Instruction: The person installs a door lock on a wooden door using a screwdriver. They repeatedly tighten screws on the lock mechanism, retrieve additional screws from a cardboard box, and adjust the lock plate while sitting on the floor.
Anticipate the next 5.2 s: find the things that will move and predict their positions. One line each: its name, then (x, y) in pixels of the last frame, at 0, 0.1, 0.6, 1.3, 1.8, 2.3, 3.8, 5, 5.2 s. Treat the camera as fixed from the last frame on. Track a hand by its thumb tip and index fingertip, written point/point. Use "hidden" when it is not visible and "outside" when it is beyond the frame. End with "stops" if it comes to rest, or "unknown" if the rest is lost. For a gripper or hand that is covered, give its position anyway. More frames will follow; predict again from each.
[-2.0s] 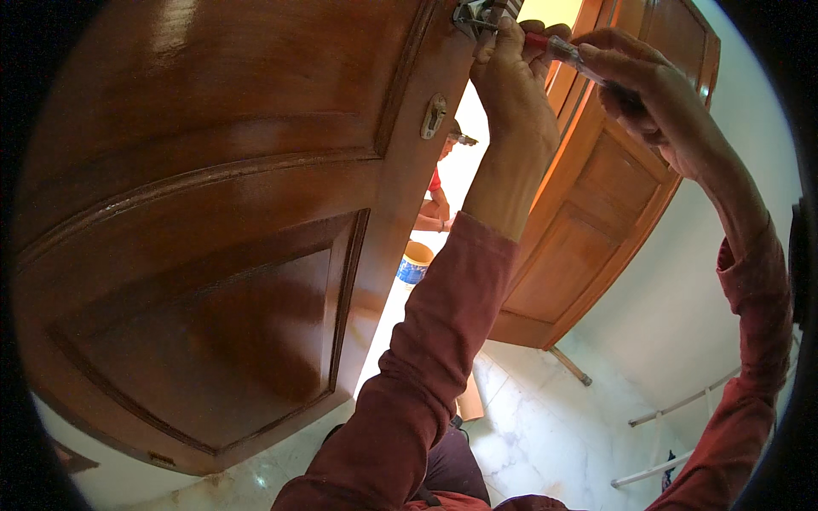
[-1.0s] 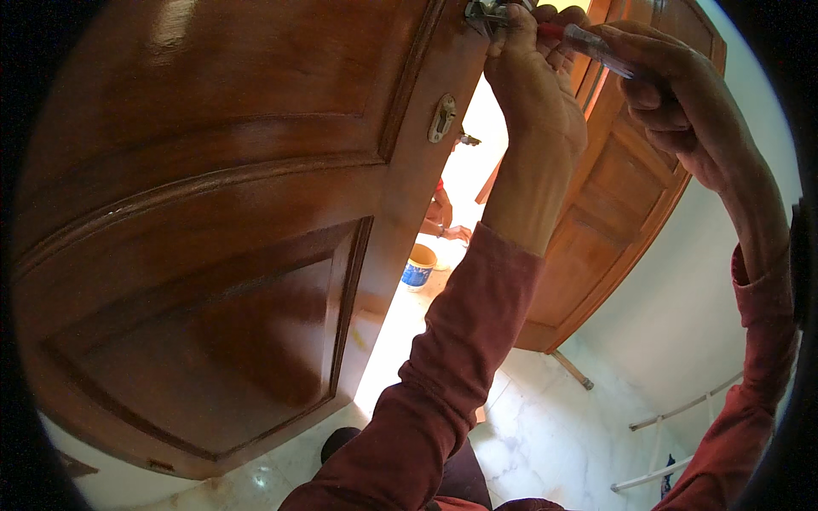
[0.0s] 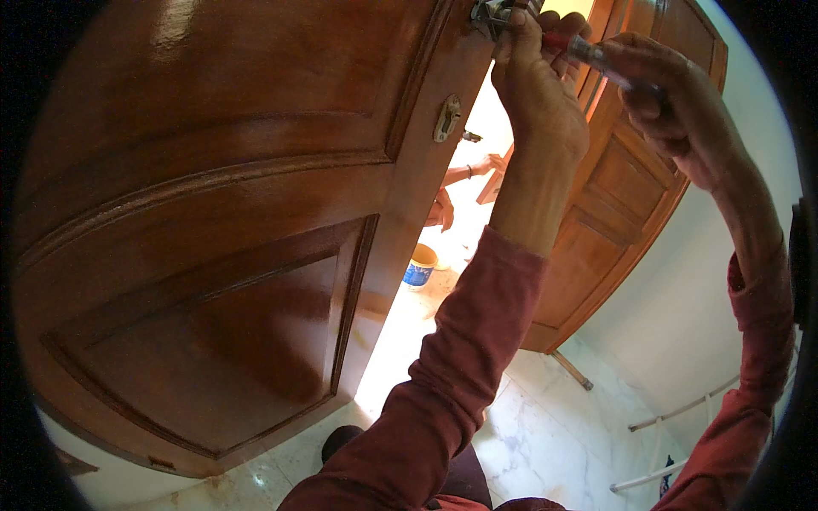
red and clear screwdriver: (575, 47) (568, 46) (588, 37) (607, 47) (619, 60) (578, 44) (572, 63) (565, 66) (562, 63)
wooden door with long handle: (251, 217) (251, 217) (251, 217) (243, 195) (272, 189) (235, 209) (249, 192) (252, 189) (258, 187)
left hand: (527, 18)/(540, 3) (513, 13)/(531, 1) (517, 6)/outside (540, 71)/(522, 65) (559, 62)/(538, 51) (525, 56)/(510, 52) (522, 63)/(507, 61) (523, 60)/(499, 36) (522, 63)/(497, 32)
right hand: (611, 65)/(583, 26) (617, 73)/(594, 38) (619, 82)/(599, 33) (651, 97)/(625, 52) (661, 105)/(632, 59) (661, 101)/(620, 66) (604, 99)/(576, 38) (608, 122)/(580, 70) (608, 119)/(573, 66)

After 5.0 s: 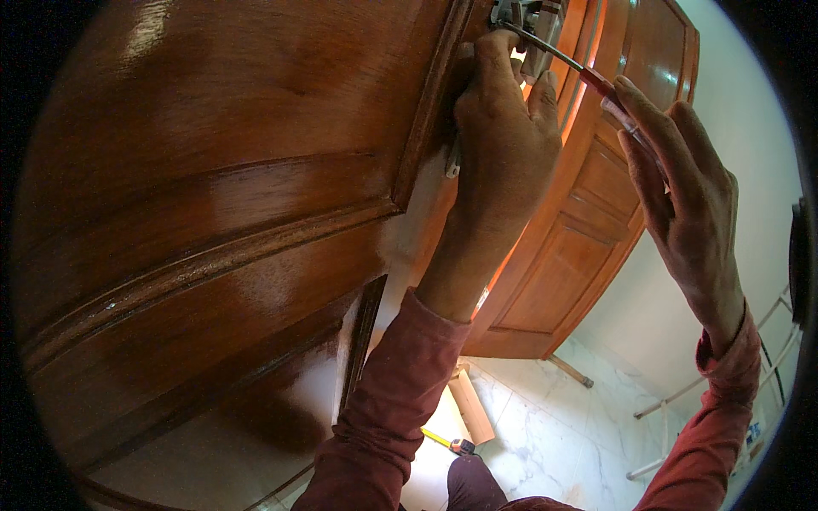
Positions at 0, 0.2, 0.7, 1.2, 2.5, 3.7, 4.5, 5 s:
red and clear screwdriver: (599, 86) (597, 82) (595, 86) (599, 90) (589, 89) (593, 76) (583, 72) (574, 74)
wooden door with long handle: (243, 249) (248, 246) (243, 250) (245, 251) (234, 276) (220, 310) stops
left hand: (550, 77)/(521, 48) (547, 79)/(519, 44) (544, 84)/(509, 44) (543, 87)/(510, 49) (531, 85)/(516, 81) (525, 37)/(553, 38) (542, 38)/(571, 46) (544, 44)/(556, 45)
right hand: (640, 145)/(620, 92) (640, 142)/(615, 88) (637, 143)/(615, 92) (630, 124)/(612, 79) (609, 111)/(598, 123) (608, 108)/(600, 65) (622, 114)/(598, 74) (623, 106)/(605, 75)

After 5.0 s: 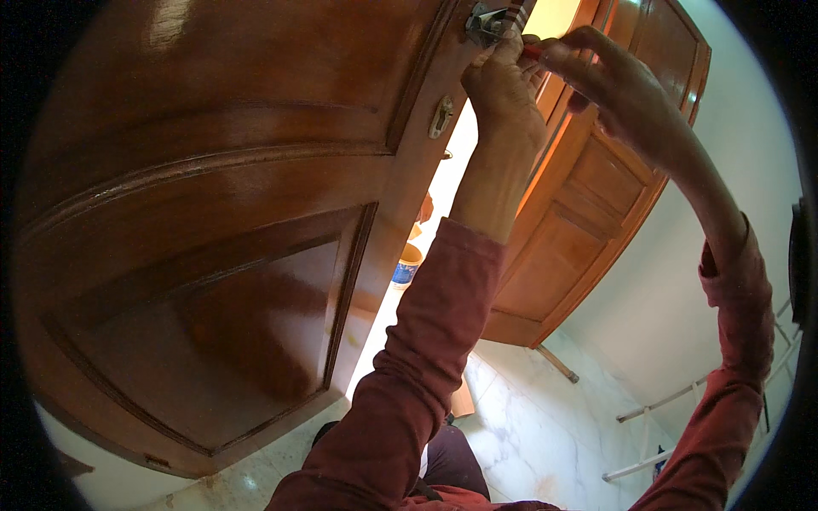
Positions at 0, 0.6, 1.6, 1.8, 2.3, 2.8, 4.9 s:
red and clear screwdriver: (532, 52) (554, 58) (593, 56) (691, 129) (483, 364) hidden (477, 409)
wooden door with long handle: (245, 215) (248, 213) (216, 240) (236, 215) stops
left hand: (513, 31)/(525, 32) (502, 79)/(479, 67) (483, 82)/(473, 72) (459, 123)/(460, 109) (371, 422)/(362, 412) (366, 501)/(347, 486) (381, 408)/(381, 406)
right hand: (561, 71)/(553, 51) (584, 53)/(568, 59) (637, 64)/(616, 56) (694, 161)/(676, 124) (474, 364)/(474, 362) (470, 404)/(469, 404) (471, 412)/(466, 407)

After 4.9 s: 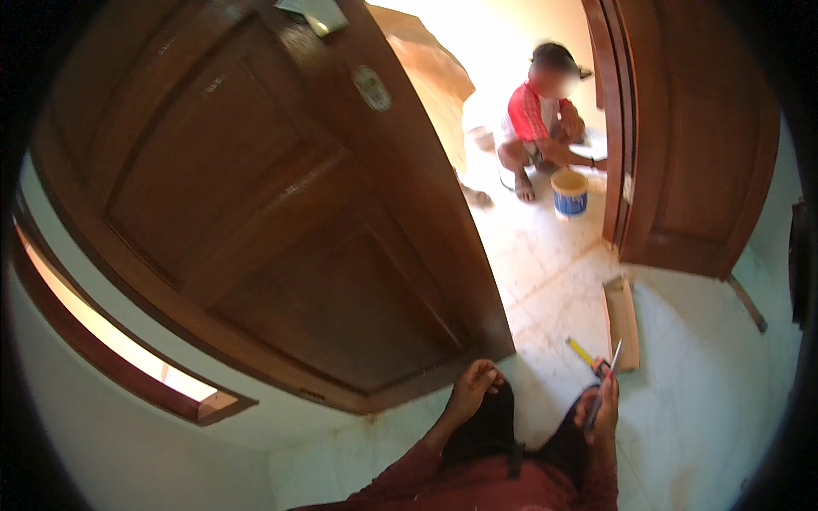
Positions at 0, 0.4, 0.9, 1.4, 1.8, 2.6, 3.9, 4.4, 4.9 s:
red and clear screwdriver: (606, 378) (556, 390) (494, 408) (472, 451) (482, 353) (466, 66) (522, 75) (503, 74) (459, 42)
wooden door with long handle: (275, 211) (328, 239) (319, 219) (232, 105) stops
small dark screw: hidden hidden hidden hidden hidden hidden (458, 63) (437, 61) (405, 63)
left hand: (496, 369)/(499, 367) (485, 338)/(485, 334) (467, 314)/(469, 316) (468, 329)/(472, 332) (434, 303)/(452, 308) (403, 111)/(415, 119) (441, 68)/(474, 68) (419, 63)/(454, 63) (402, 57)/(411, 62)
right hand: (596, 382)/(597, 374) (554, 401)/(561, 389) (484, 416)/(492, 417) (454, 467)/(476, 461) (468, 409)/(496, 386) (466, 47)/(492, 72) (579, 83)/(546, 137) (548, 99)/(541, 143) (485, 36)/(496, 70)

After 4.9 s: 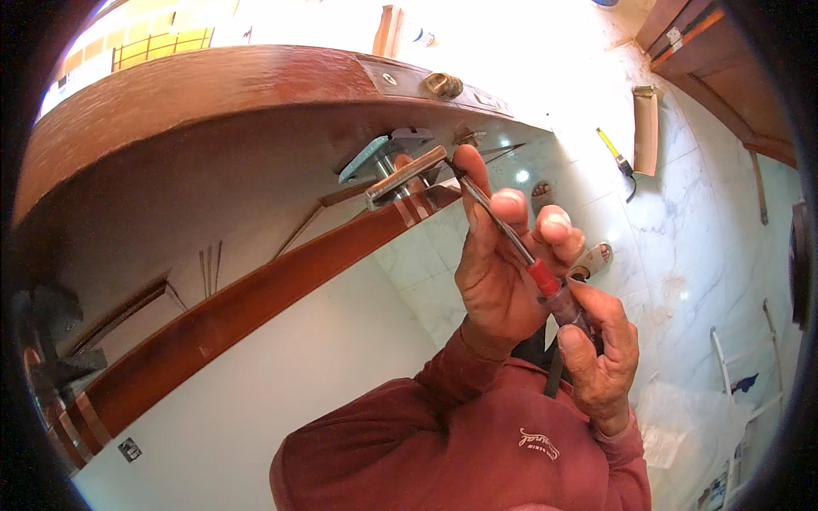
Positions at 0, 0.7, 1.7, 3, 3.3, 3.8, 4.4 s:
red and clear screwdriver: (546, 281) (535, 292) (534, 323) (560, 339) (545, 331) (533, 327) (538, 314)
small dark screw: (451, 166) (431, 181) hidden (425, 215) stops
left hand: (461, 213)/(456, 144) (458, 230)/(463, 159) (373, 416)/(287, 377) (497, 303)/(542, 278) (494, 295)/(534, 268) (484, 294)/(521, 276) (463, 278)/(499, 255)
right hand: (562, 331)/(571, 281) (551, 344)/(557, 291) (545, 362)/(571, 325) (589, 374)/(581, 323) (604, 335)/(558, 340) (556, 378)/(541, 341) (564, 361)/(555, 304)

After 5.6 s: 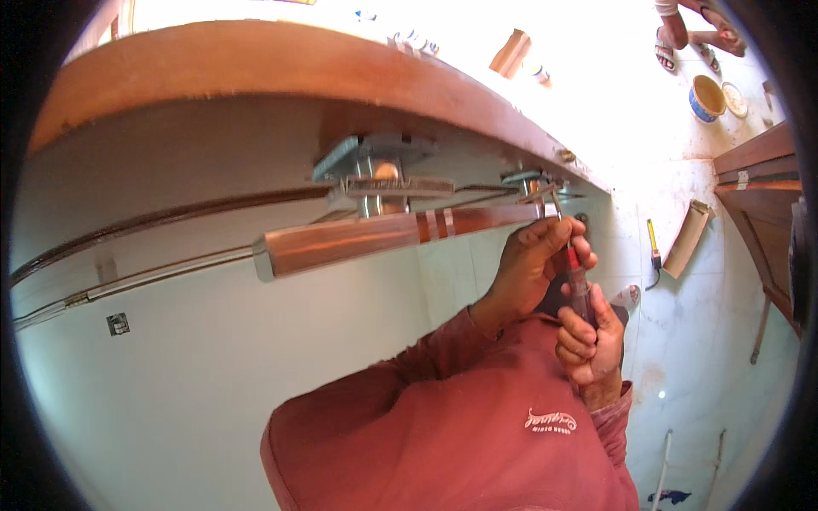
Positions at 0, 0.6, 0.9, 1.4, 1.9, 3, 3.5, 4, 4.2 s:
red and clear screwdriver: (574, 262) (574, 256) (578, 257) (578, 262) (583, 261) (571, 268) (574, 263) (577, 279) (575, 268)
right hand: (606, 289)/(577, 289) (598, 289)/(579, 283) (598, 292)/(572, 289) (610, 287)/(575, 291) (578, 299)/(589, 278) (596, 301)/(574, 301) (599, 217)/(598, 221) (560, 195)/(559, 211) (563, 188)/(559, 201)

